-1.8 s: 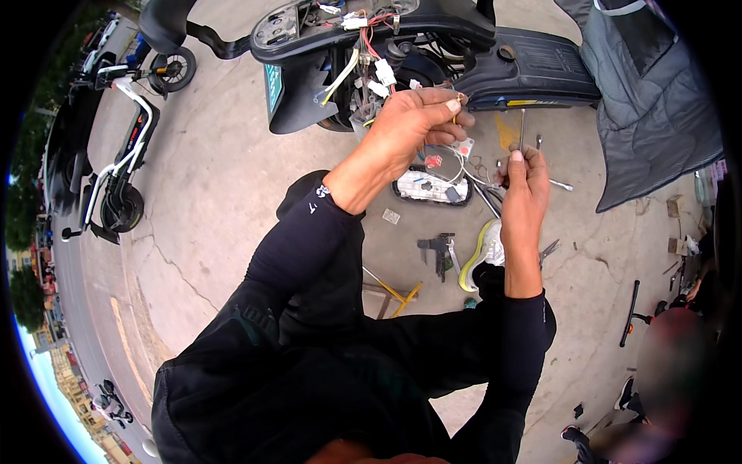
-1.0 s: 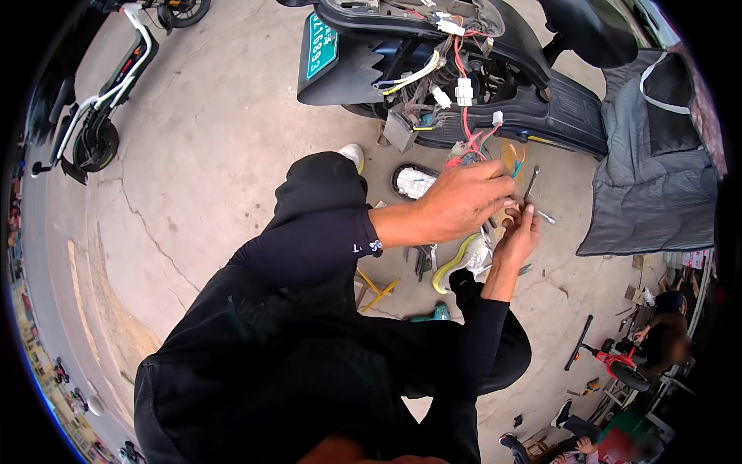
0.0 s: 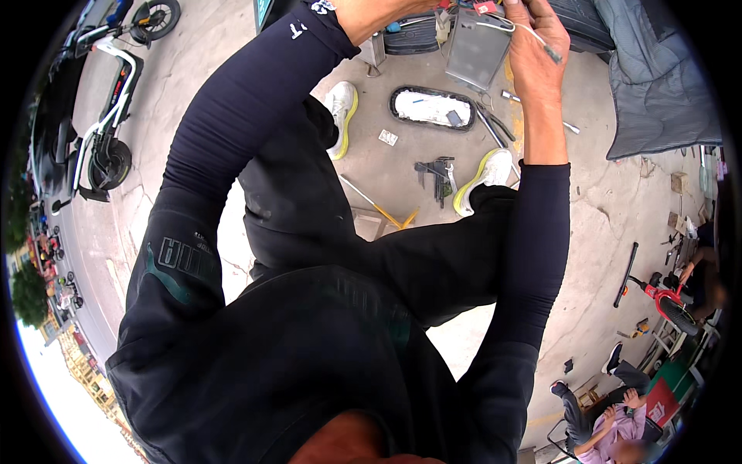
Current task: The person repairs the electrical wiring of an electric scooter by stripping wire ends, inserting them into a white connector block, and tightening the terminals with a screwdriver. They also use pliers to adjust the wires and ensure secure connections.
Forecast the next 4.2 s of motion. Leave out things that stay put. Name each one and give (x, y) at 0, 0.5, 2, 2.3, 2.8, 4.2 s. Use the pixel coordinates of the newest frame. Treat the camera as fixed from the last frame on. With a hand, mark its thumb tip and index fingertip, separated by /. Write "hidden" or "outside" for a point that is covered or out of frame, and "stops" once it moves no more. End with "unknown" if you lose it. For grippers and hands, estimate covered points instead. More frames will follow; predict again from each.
white connector block: (387, 137) (387, 137) (321, 65) (343, 19) (394, 12) (390, 24)
grey controller with coloured wire bundle: (481, 23) (485, 24) (430, 43) (417, 47) (419, 49) (406, 59)
left hand: outside outside (336, 75)/(324, 58) (350, 28)/(353, 6) (395, 30)/outside (398, 33)/(394, 10)
right hand: outside (502, 9)/outside (450, 37)/(447, 31) (438, 32)/(435, 27) (424, 35)/(425, 35) (412, 41)/(416, 47)

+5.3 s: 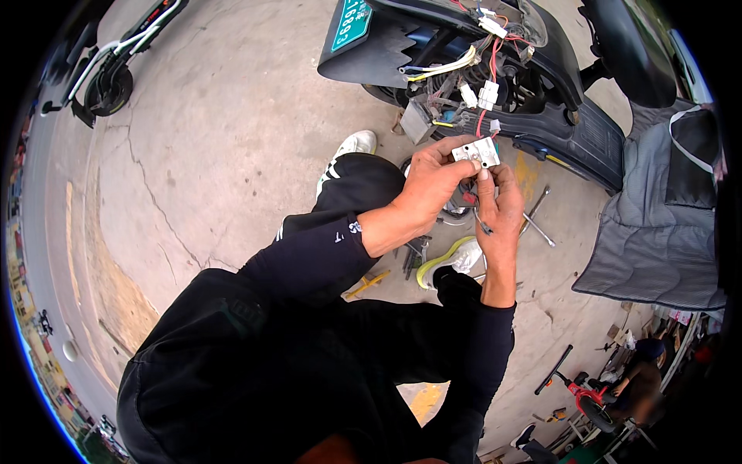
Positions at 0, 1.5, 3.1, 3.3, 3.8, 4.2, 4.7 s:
white connector block: (477, 154) (483, 143) (494, 129) stops
grey controller with coloured wire bundle: (466, 195) (464, 176) (474, 163) (476, 163) (472, 161) (468, 162) (467, 167)
yellow scooter wire in pale sleeve: (442, 70) (442, 70) (489, 100) (491, 101) (485, 102) (477, 101) (483, 104)
left hand: (478, 164)/(480, 143) (412, 119)/(412, 115) (482, 97)/(488, 91) (486, 100)/(493, 93) (478, 99)/(486, 94) (483, 118)/(477, 108) (492, 122)/(483, 98)
right hand: (482, 170)/(478, 168) (492, 159)/(485, 163) (503, 149)/(493, 148) (504, 146)/(493, 146) (503, 142)/(491, 149) (499, 145)/(486, 142) (492, 141)/(482, 138)

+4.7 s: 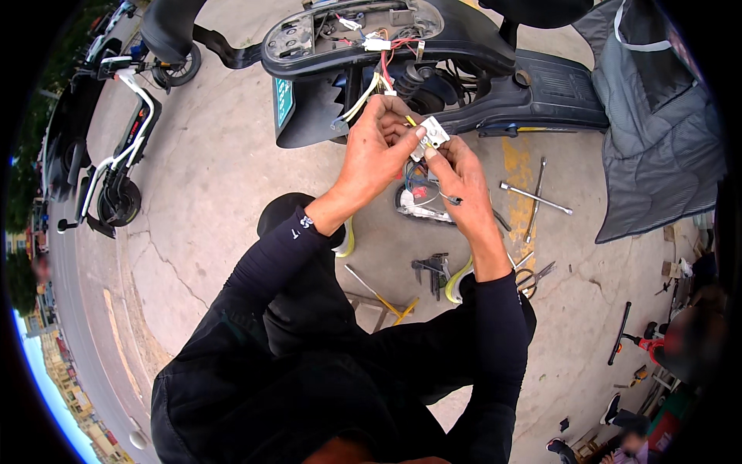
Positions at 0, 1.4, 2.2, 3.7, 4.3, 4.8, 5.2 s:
white connector block: (429, 137) (420, 133) (436, 136) (457, 136) stops
grey controller with coloured wire bundle: (420, 181) (415, 173) (449, 170) (455, 168) (456, 167) hidden hidden
yellow scooter wire in pale sleeve: (408, 118) (390, 108) (397, 113) (430, 113) (438, 110) (435, 118) (430, 116)
left hand: (423, 130)/(406, 112) (413, 120)/(414, 129) (428, 125)/(431, 134) (448, 130)/(448, 140) (453, 131)/(455, 139) (455, 135)/(459, 143) (450, 132)/(456, 141)
right hand: (430, 147)/(425, 148) (423, 142)/(427, 127) (439, 227)/(443, 222) (553, 191)/(558, 185) (467, 147)/(468, 137) (469, 164)/(472, 148) (463, 157)/(472, 152)

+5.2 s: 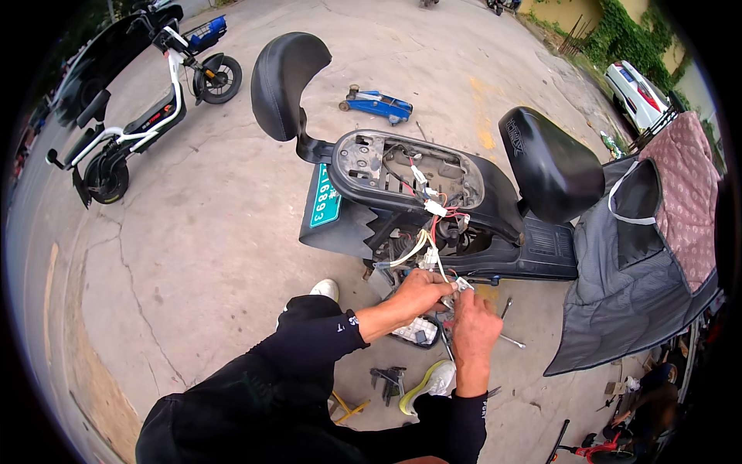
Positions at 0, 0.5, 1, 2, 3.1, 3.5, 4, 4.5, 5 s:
white connector block: (461, 287) (462, 288) (460, 287) (457, 288) (433, 282) (426, 279) (420, 250) (433, 273) (447, 299)
grey controller with coloured wire bundle: hidden hidden hidden hidden (430, 305) (425, 304) (412, 291) (417, 308) (445, 322)
yellow scooter wire in pale sleeve: (439, 262) (439, 262) (437, 259) (438, 263) (423, 255) (419, 252) (425, 258) (430, 265) (435, 272)
left hand: (455, 285)/(456, 291) (456, 286)/(453, 293) (455, 285)/(452, 291) (451, 284)/(447, 291) (437, 268)/(432, 272) (431, 269)/(425, 269) (424, 246)/(428, 248) (444, 260)/(453, 272) (445, 282)/(460, 291)
right hand: (458, 305)/(466, 303) (457, 306)/(465, 305) (459, 303)/(468, 306) (454, 299)/(461, 305) (489, 316)/(487, 318) (469, 402)/(467, 403) (380, 437)/(387, 439) (484, 445)/(482, 444) (344, 399)/(349, 399)

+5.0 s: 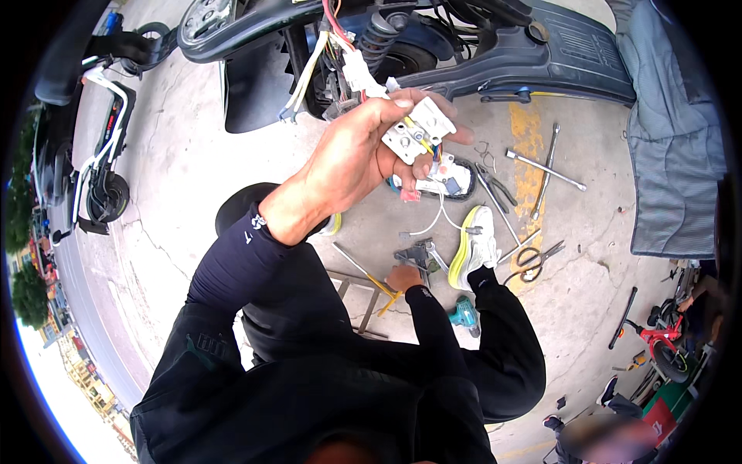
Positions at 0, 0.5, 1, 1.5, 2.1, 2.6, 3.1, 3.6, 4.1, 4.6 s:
white connector block: (419, 129) (419, 136) (433, 112) (437, 108) (442, 105) (439, 104) (443, 102) (451, 106) (445, 106) (450, 111)
yellow T-handle socket wrench: (371, 277) (377, 281) (395, 289) (474, 422) (423, 387) (386, 390) (527, 303) (518, 340) (515, 324) (551, 320)
grey controller with coloured wire bundle: (429, 172) (411, 184) (442, 170) (439, 167) (439, 171) (436, 168) (436, 168) (444, 173) (435, 175) (438, 180)
yellow scooter wire in pale sleeve: (377, 90) (374, 82) (381, 61) (387, 60) (388, 56) (386, 54) (389, 55) (401, 57) (391, 59) (399, 59)
left hand: (397, 101)/(443, 109) (404, 98)/(453, 114) (428, 88)/(475, 99) (425, 90)/(469, 90) (427, 90)/(474, 89) (423, 89)/(472, 91) (431, 84)/(471, 87) (440, 83)/(477, 92) (430, 87)/(472, 90) (435, 91)/(478, 95)
right hand: (389, 281)/(395, 278) (391, 290)/(393, 291) (435, 281)/(428, 287) (524, 429)/(550, 412) (535, 403)/(557, 378) (542, 422)/(560, 377) unknown

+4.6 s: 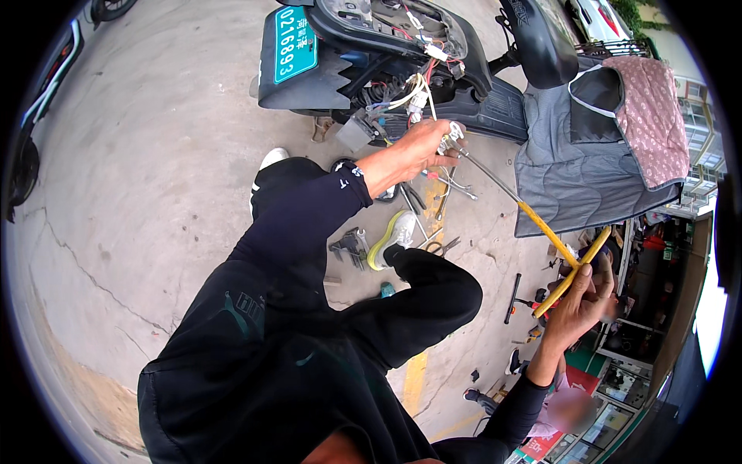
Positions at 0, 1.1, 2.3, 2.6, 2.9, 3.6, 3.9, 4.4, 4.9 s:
yellow T-handle socket wrench: (525, 206) (525, 210) (524, 198) (521, 197) (516, 206) (519, 205) (507, 210) (499, 220) (525, 241)
left hand: (451, 127)/(465, 133) (443, 124)/(460, 130) (440, 124)/(455, 131) (438, 125)/(457, 133) (438, 122)/(456, 129) (446, 117)/(460, 133) stops
right hand: (586, 268)/(604, 253) (581, 261)/(574, 267) (575, 273)/(587, 240) (574, 263)/(585, 241) (591, 243)/(569, 253) (566, 251)/(572, 226) (538, 259)/(542, 234) (517, 271)/(517, 259) (537, 291)/(533, 274)

